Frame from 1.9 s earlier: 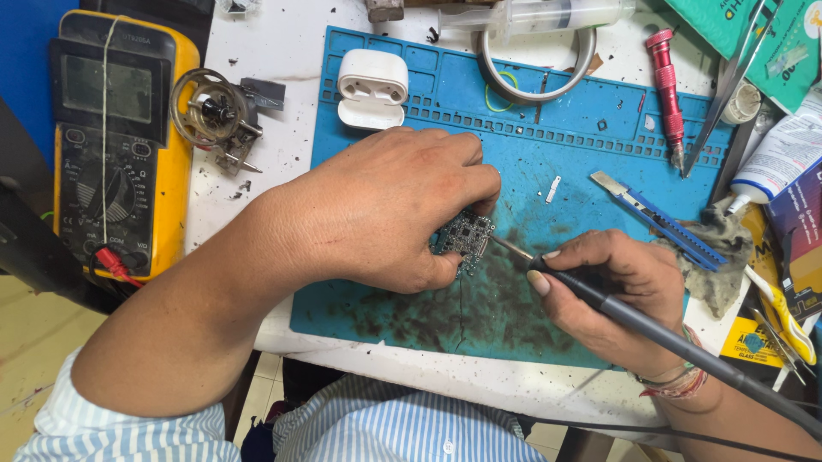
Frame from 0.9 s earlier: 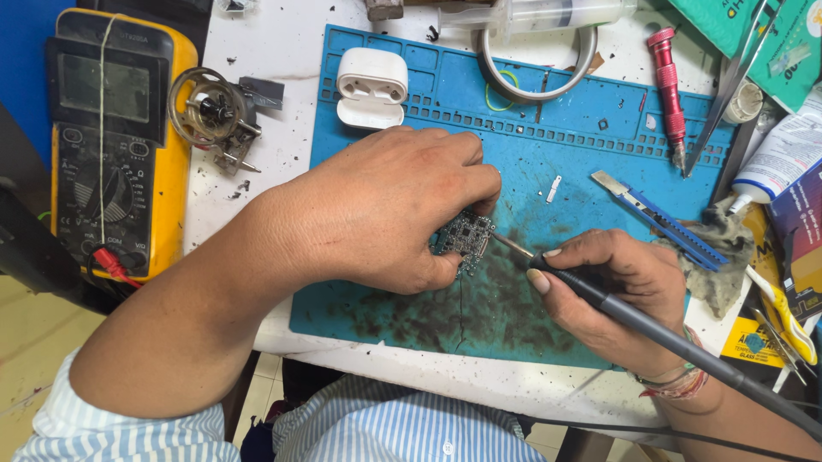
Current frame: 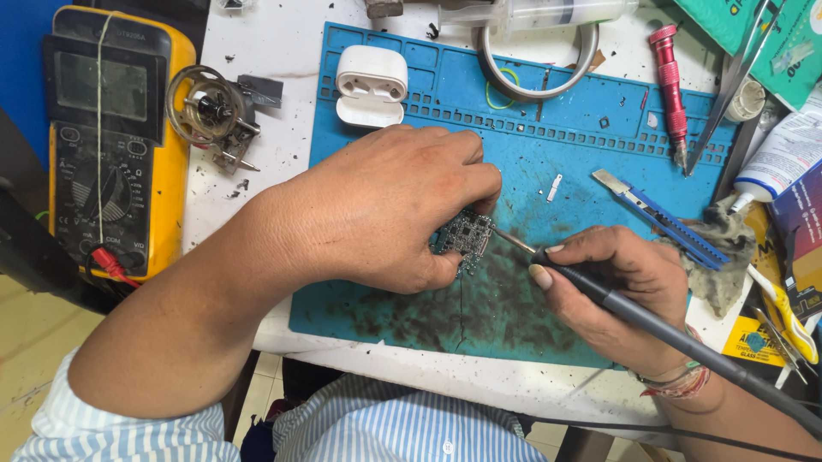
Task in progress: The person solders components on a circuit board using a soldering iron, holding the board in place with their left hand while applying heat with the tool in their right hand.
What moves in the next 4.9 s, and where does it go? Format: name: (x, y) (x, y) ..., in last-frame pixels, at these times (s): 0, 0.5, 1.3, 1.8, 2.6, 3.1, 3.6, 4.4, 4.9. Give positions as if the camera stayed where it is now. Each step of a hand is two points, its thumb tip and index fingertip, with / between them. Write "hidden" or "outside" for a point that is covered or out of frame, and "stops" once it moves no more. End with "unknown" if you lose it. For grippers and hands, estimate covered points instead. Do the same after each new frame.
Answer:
gray and black soldering iron: (642, 318) (644, 318) (644, 317) (645, 316) (644, 317) (644, 317) (642, 316) (631, 336) (652, 321)
right hand: (542, 274)/(559, 260) (543, 272)/(560, 258) (541, 273)/(560, 258) (543, 272)/(562, 256) (544, 273)/(562, 260) (545, 273)/(562, 259) (540, 270)/(558, 255) (552, 278)/(551, 259) (557, 267)/(574, 257)

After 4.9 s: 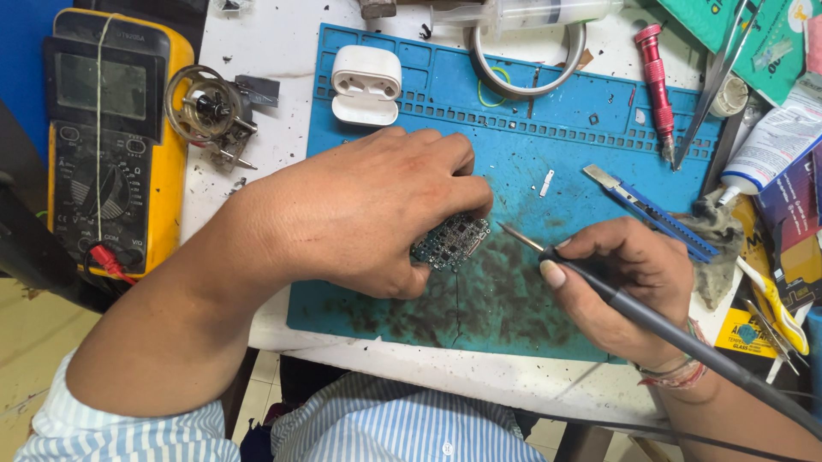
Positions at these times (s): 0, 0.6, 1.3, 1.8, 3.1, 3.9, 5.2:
left hand: (417, 271)/(469, 207) (448, 260)/(464, 215) stops
right hand: (553, 265)/(569, 255) (543, 278)/(559, 265) stops

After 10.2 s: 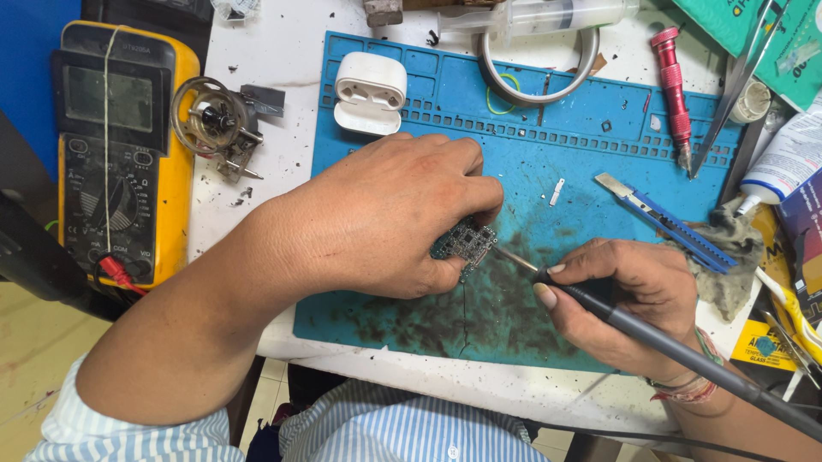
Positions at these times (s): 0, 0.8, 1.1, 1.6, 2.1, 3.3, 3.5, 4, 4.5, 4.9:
right hand: (546, 289)/(564, 278) (545, 288)/(561, 278) (543, 288)/(560, 277) (544, 289)/(560, 277) (544, 291)/(559, 278) (541, 297)/(556, 282) stops

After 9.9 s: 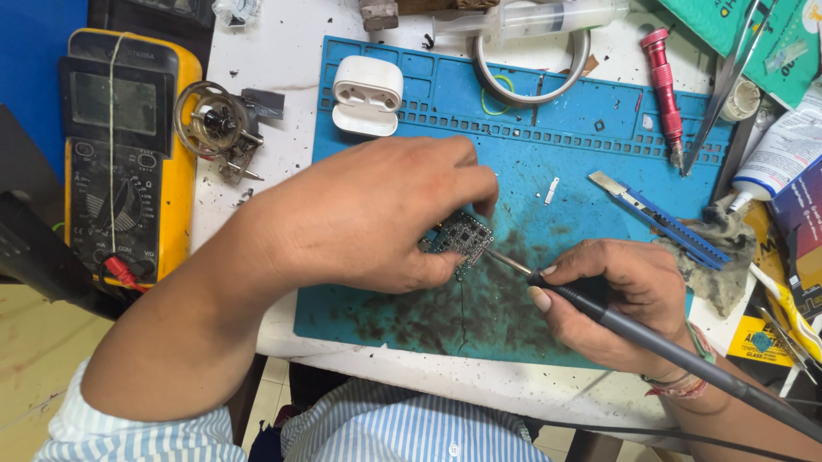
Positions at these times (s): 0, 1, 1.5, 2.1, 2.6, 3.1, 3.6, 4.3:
left hand: (458, 258)/(477, 209) (477, 56)/outside (466, 40)/outside (465, 53)/outside (463, 218)/(467, 190) (442, 255)/(452, 221) stops

